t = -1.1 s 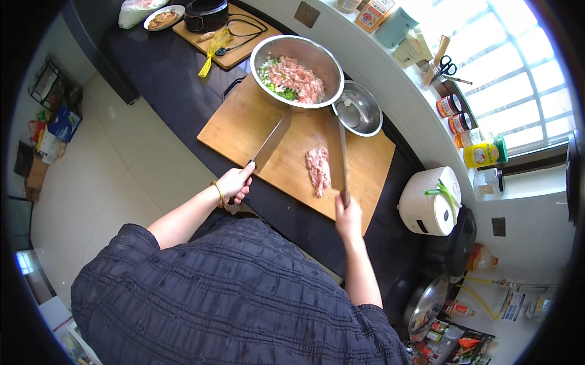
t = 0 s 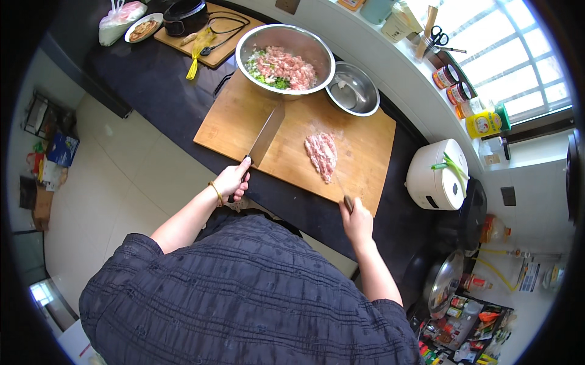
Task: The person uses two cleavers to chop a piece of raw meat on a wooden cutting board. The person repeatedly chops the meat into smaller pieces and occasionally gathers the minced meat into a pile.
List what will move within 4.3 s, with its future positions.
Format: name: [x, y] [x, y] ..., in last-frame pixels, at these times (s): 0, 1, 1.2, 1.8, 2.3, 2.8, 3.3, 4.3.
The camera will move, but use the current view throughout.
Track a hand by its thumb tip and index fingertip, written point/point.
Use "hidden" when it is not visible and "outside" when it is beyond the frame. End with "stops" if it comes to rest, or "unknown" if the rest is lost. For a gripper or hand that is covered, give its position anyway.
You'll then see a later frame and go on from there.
cleaver with brown handle: [337, 179] [337, 158] [339, 157] [329, 158] [340, 148] [336, 149] [335, 147] [338, 152]
right hand: [340, 204]/[350, 208] [345, 190]/[347, 197] [344, 188]/[347, 199] [342, 188]/[351, 193] [344, 186]/[351, 191] [349, 178]/[357, 185] [343, 181]/[351, 186] [346, 186]/[355, 191]

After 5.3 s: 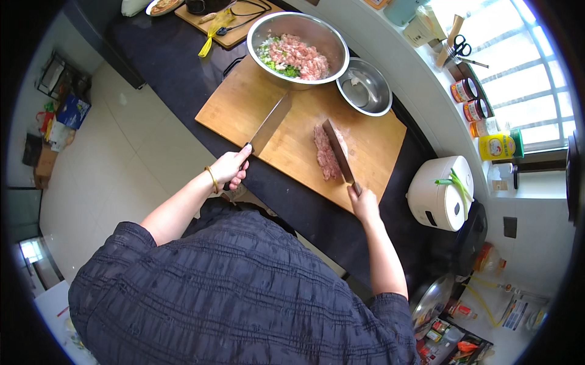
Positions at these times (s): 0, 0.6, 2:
cleaver with brown handle: [339, 155] [350, 147] [364, 148]
cleaver with black handle: [266, 131] [269, 136] [277, 137]
left hand: [249, 145]/[243, 168] [254, 151]/[248, 174] [261, 151]/[251, 172]

